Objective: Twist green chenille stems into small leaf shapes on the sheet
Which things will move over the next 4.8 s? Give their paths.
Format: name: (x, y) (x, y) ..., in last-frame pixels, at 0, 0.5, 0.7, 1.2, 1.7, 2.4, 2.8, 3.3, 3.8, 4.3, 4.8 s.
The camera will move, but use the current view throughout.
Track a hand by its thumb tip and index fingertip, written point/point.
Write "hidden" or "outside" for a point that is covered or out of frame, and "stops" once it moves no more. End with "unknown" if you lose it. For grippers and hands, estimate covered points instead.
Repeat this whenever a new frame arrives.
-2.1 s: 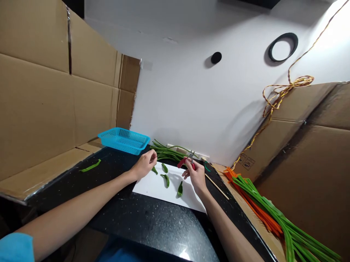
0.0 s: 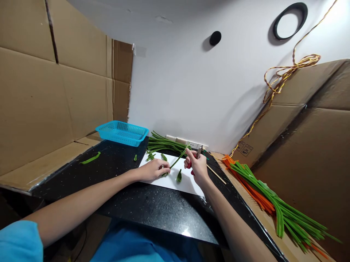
red-handled pliers: (194, 158) (191, 155) (190, 155) (181, 160) (179, 162) (181, 160) (185, 158) (179, 161) (179, 161) (187, 158) (187, 159)
green chenille stem: (177, 159) (185, 162) (185, 161) (174, 165) (173, 165) (174, 163) (175, 161) (173, 161) (173, 160) (171, 157) (171, 157)
left hand: (171, 170)/(168, 175) (170, 166)/(171, 168) (170, 164)/(171, 161) (166, 159)/(165, 140) (165, 157)/(167, 153) (164, 156)/(168, 156) (164, 153)/(165, 152) (167, 154)/(167, 156) (165, 155)/(165, 157) (165, 154)/(163, 158) (165, 155)/(165, 156)
right hand: (185, 148)/(188, 156) (181, 153)/(183, 155) (181, 153)/(181, 155) (179, 160)/(179, 164) (179, 163)/(178, 166) (179, 161)/(180, 164) (173, 161)/(176, 152) (174, 166)/(172, 158) (174, 164)/(174, 161) (176, 160)/(178, 160) (178, 160)/(179, 160)

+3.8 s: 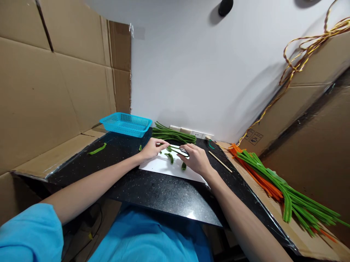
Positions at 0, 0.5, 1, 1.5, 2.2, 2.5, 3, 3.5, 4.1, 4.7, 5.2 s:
red-handled pliers: (184, 151) (192, 148) (193, 148) (192, 149) (192, 149) (196, 146) (196, 146) (197, 147) (198, 146) (200, 145) (201, 144)
left hand: (170, 145)/(170, 147) (170, 143)/(168, 148) (169, 145)/(170, 146) (170, 146)/(171, 149) (166, 142)/(166, 146) (166, 142)/(166, 146) (166, 142)/(166, 147) (166, 143)/(165, 148) (167, 142)/(165, 148) (169, 143)/(162, 150) (169, 145)/(164, 151)
right hand: (179, 154)/(179, 150) (181, 150)/(183, 149) (183, 149)/(184, 150) (183, 149)/(185, 150) (178, 153)/(181, 147) (182, 147)/(182, 144) (183, 148)/(182, 144) (182, 150)/(182, 146) (182, 149)/(183, 148) (185, 146)/(185, 146) (186, 145)/(186, 144)

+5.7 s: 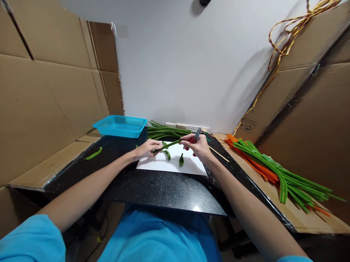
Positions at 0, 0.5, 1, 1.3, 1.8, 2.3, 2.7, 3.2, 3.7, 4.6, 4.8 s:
red-handled pliers: (196, 138) (185, 143) (186, 143) (186, 142) (181, 150) (175, 150) (173, 152) stops
green chenille stem: (167, 146) (167, 148) (166, 147) (167, 146) (156, 149) (151, 144) (151, 145) (150, 145) (153, 146) (149, 143) (149, 143)
left hand: (165, 146)/(160, 153) (170, 150)/(174, 146) (169, 149)/(173, 146) (169, 147)/(172, 146) (162, 133)/(167, 138) (153, 128)/(155, 132) (153, 125)/(155, 133) (153, 127)/(152, 134) (154, 127)/(155, 132) (148, 126)/(152, 131) (149, 127)/(152, 131)
right hand: (179, 141)/(180, 139) (170, 149)/(172, 147) (170, 148)/(172, 145) (170, 148)/(172, 144) (170, 147)/(174, 154) (168, 147)/(171, 154) (165, 148)/(170, 159) (165, 149)/(168, 159) (164, 152)/(168, 159) stops

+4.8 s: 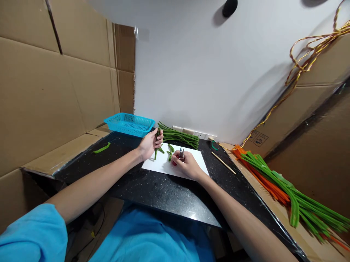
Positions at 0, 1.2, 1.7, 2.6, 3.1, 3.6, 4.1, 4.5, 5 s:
green chenille stem: (157, 144) (160, 146) (173, 146) (174, 148) (173, 148) (172, 150) stops
left hand: (158, 128)/(161, 133) (165, 128)/(165, 136) (181, 146)/(182, 150) (181, 150)/(182, 152) (181, 149)/(181, 153) (180, 150)/(181, 153) (177, 151)/(180, 154) (178, 150)/(180, 153) (177, 153)/(179, 154)
right hand: (172, 156)/(174, 163) (171, 156)/(174, 164) (170, 157)/(173, 168) (171, 152)/(175, 166) (170, 155)/(178, 171) (169, 159)/(180, 170) (165, 161)/(178, 174) (164, 164)/(178, 174) (165, 164)/(181, 171)

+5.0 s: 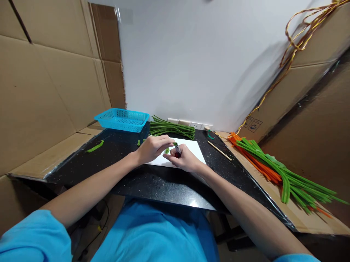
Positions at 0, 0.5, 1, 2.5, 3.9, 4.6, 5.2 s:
red-handled pliers: (178, 151) (180, 149) (182, 147) (184, 145) (188, 146) stops
left hand: (172, 145)/(174, 146) (172, 144)/(176, 144) (173, 145)/(171, 147) (168, 142)/(168, 141) (171, 142)/(174, 144) (171, 142)/(174, 145) (173, 139)/(174, 142)
right hand: (161, 157)/(178, 162) (166, 150)/(180, 157) (180, 148)/(184, 151) (183, 146)/(185, 149) (187, 146)/(188, 146) (182, 146)/(189, 146) (183, 143)/(190, 146)

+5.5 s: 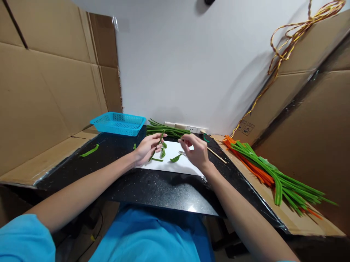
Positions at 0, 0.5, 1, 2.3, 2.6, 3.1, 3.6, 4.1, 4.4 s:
red-handled pliers: (187, 152) (196, 154) (196, 154) hidden hidden hidden hidden hidden hidden
green chenille stem: (159, 142) (162, 147) (165, 142) (167, 146) (168, 148) (169, 146) (169, 145) stops
left hand: (163, 139)/(166, 136) (164, 140)/(164, 137) (170, 145)/(170, 146) (164, 150)/(176, 145) (166, 151)/(174, 151) (168, 150)/(175, 141) (170, 149)/(176, 140) (170, 150)/(176, 142) (169, 148)/(172, 142)
right hand: (180, 140)/(178, 140) (167, 154)/(161, 151) (165, 150)/(164, 152) (171, 142)/(173, 144) (172, 141)/(174, 144) (174, 139)/(177, 143) (174, 139)/(176, 143) (175, 140)/(178, 143) (176, 138)/(179, 142)

